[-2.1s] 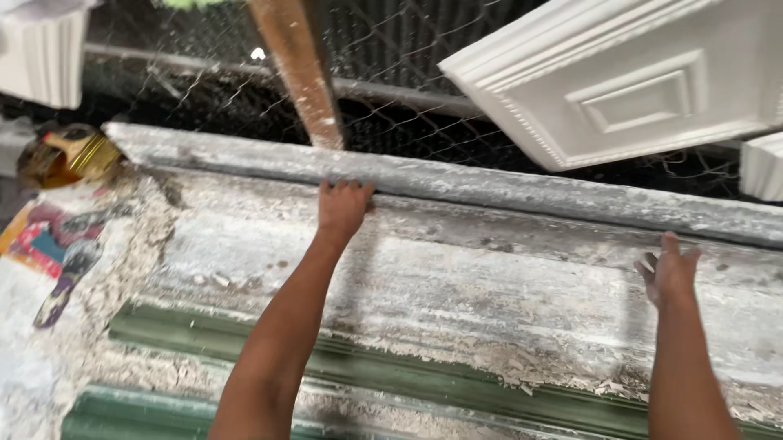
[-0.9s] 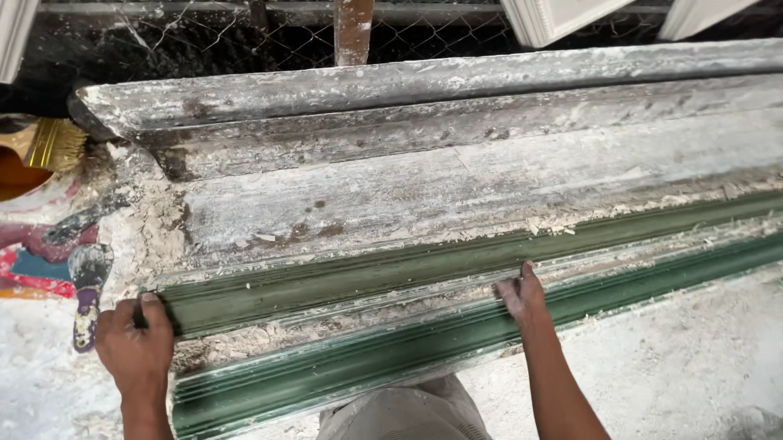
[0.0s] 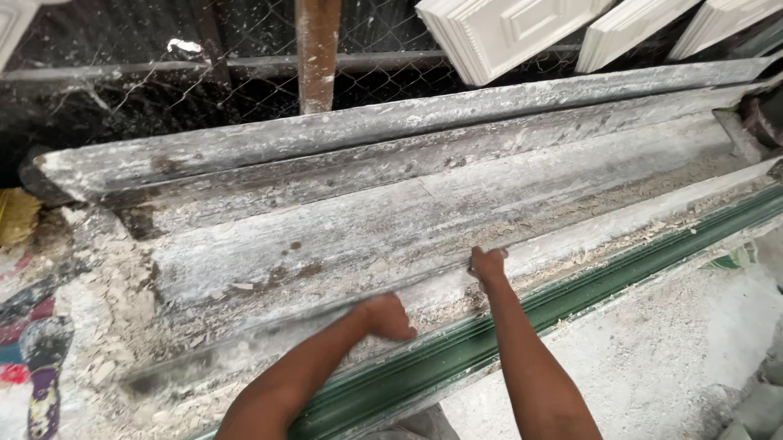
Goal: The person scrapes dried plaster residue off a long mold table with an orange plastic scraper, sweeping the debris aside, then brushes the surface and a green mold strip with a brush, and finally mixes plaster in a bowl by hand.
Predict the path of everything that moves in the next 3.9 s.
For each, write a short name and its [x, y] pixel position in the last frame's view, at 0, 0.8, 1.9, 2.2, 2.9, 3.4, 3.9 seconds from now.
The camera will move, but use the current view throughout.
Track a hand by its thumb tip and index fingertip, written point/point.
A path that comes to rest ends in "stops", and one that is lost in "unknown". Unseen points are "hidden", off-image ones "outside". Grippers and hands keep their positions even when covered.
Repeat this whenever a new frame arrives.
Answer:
olive green long mold strip: [471, 276] [512, 293] [470, 158] [434, 165] stops
dark green long mold strip: [477, 342] [477, 342] [477, 342] [477, 342] [469, 368] [490, 371] [507, 340]
left hand: [414, 341]/[413, 338] [392, 362]/[423, 334] [352, 185]/[379, 161] [369, 209]/[373, 178] outside outside [453, 410]/[453, 398]
right hand: [466, 241]/[508, 247] [604, 254]/[589, 254] [547, 125]/[542, 138] [524, 166]/[526, 161] [491, 306]/[498, 292] [521, 335]/[503, 326] [476, 269]/[467, 281]

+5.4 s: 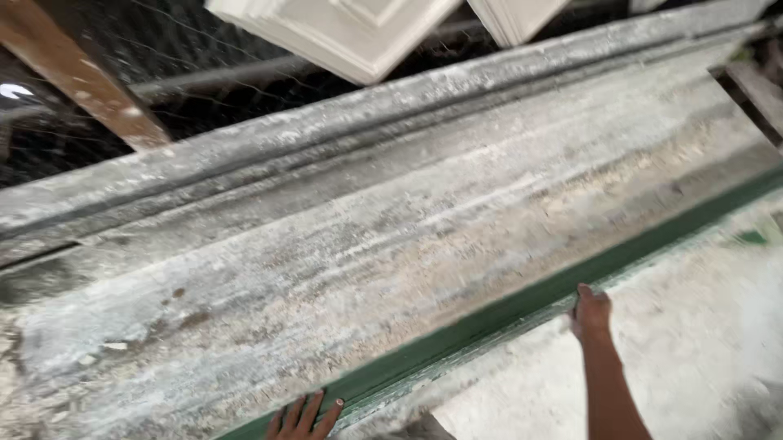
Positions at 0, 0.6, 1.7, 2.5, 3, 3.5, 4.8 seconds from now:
dark green long mold strip: [526, 312] [376, 186] [301, 187] stops
left hand: [341, 425]/[345, 392] [237, 237]/[264, 211] [291, 328]/[274, 298] outside outside outside outside
right hand: [580, 270]/[581, 274] [497, 118]/[500, 123] [280, 289]/[250, 307] outside outside outside outside

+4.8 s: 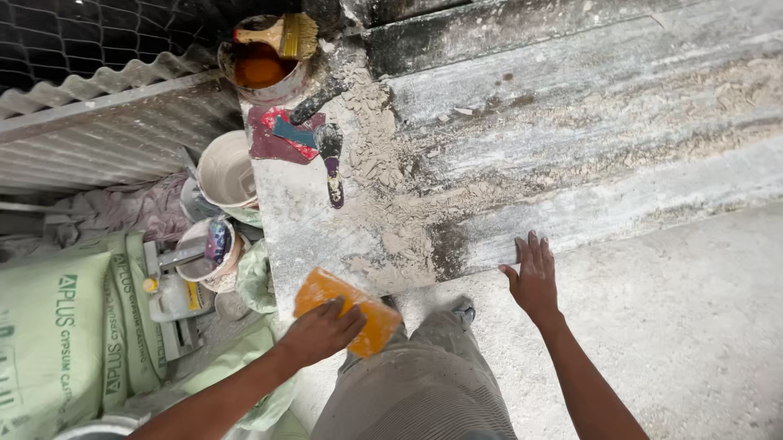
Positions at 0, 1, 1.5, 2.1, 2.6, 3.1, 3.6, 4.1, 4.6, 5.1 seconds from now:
orange plastic scraper: [347, 312] [401, 287] [388, 293] [359, 289] [382, 273] [463, 227] [332, 227] [313, 238] [351, 206] [316, 156]
left hand: [338, 331]/[352, 315] [403, 304]/[404, 302] [385, 310]/[384, 307] [362, 309]/[368, 299] [388, 294]/[388, 288] [446, 246]/[453, 228] [326, 212]/[311, 199] [313, 225]/[298, 212] [351, 199]/[339, 186] [320, 146]/[312, 129]
right hand: [500, 266]/[519, 238] [505, 266]/[523, 237] [505, 265]/[522, 236] [505, 266]/[521, 239] [504, 266]/[523, 239] [513, 261]/[536, 236] [510, 222]/[517, 203] [512, 199]/[514, 176] [516, 203]/[520, 180] [519, 206]/[525, 183]

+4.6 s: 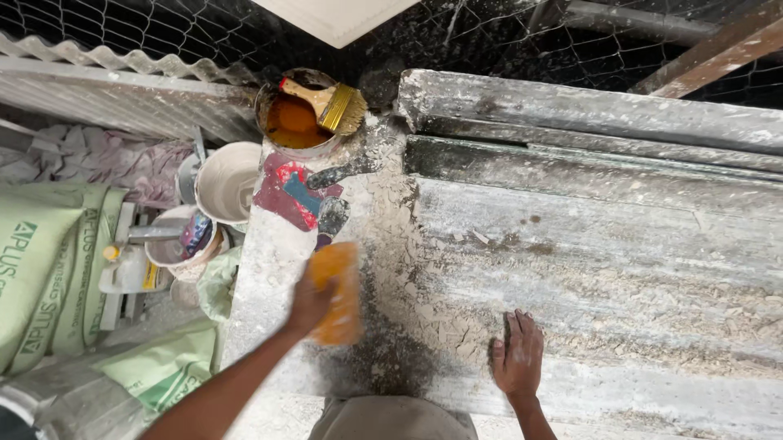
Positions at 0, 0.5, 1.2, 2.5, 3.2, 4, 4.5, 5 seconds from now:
orange plastic scraper: [334, 293] [318, 230] [348, 221] [497, 242] [385, 164] [379, 304] [447, 307] [378, 308]
left hand: [339, 274]/[333, 254] [329, 209]/[327, 187] [355, 197]/[351, 176] [507, 227]/[507, 198] [377, 193]/[378, 176] [383, 291]/[376, 270] [450, 290]/[437, 261] [380, 287]/[376, 279]
right hand: [500, 338]/[513, 314] [502, 341]/[516, 318] [503, 339]/[516, 317] [506, 344]/[517, 322] [505, 340]/[514, 320] [502, 343]/[513, 321] [519, 340]/[527, 317] [552, 355]/[577, 337]

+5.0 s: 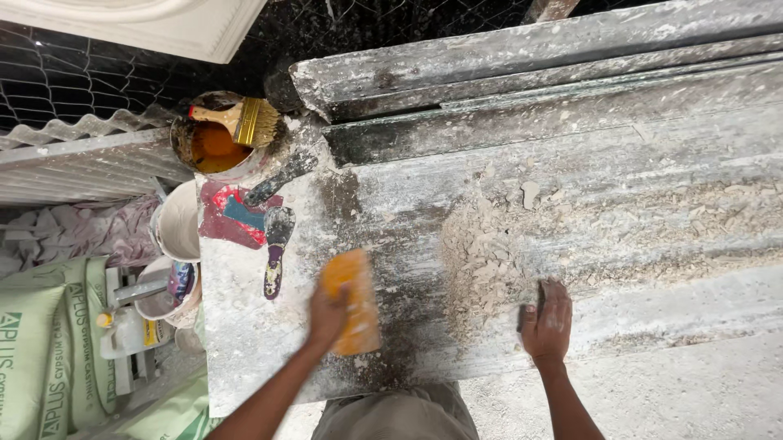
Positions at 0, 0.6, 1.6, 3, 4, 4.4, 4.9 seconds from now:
orange plastic scraper: [352, 302] [421, 231] [559, 182] [536, 275] [475, 317] [686, 256] [621, 226]
left hand: [348, 282]/[344, 275] [421, 205]/[413, 190] [557, 167]/[557, 152] [532, 286]/[523, 258] [483, 298]/[471, 293] [673, 235]/[655, 224] [613, 200]/[607, 202]
right hand: [531, 302]/[552, 278] [537, 301]/[552, 278] [618, 265]/[621, 238] [691, 305]/[710, 288] [775, 289]/[774, 267] [741, 251]/[747, 227] [732, 250]/[747, 225]

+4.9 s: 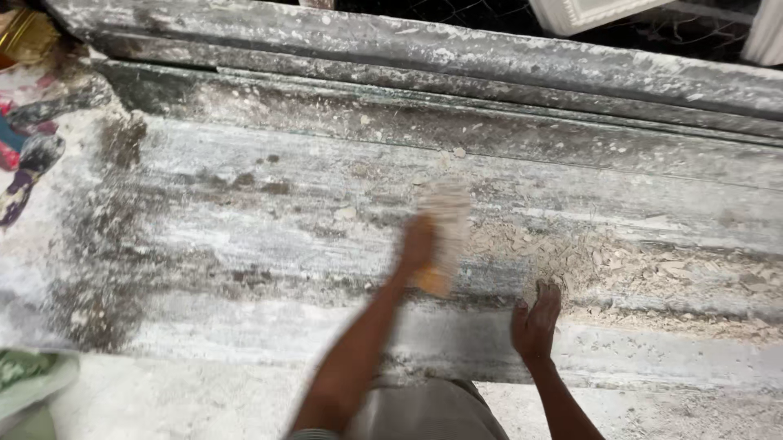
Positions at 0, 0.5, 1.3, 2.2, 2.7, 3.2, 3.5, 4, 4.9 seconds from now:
orange plastic scraper: [433, 252] [255, 213] [435, 200] [580, 203] [584, 185] [432, 275] [555, 253] [552, 329] [658, 374]
left hand: [429, 224]/[428, 226] [285, 188]/[291, 190] [429, 177]/[426, 177] [590, 180]/[583, 171] [574, 190]/[555, 198] [437, 255]/[432, 253] [554, 244]/[542, 237] [547, 308]/[539, 302] [656, 397]/[667, 396]
right hand: [521, 299]/[542, 279] [553, 296]/[571, 280] [546, 302]/[570, 285] [664, 281]/[678, 262] [650, 279]/[663, 258] [652, 279]/[664, 258] [685, 274]/[690, 256] [682, 323]/[679, 317] [719, 435]/[696, 417]

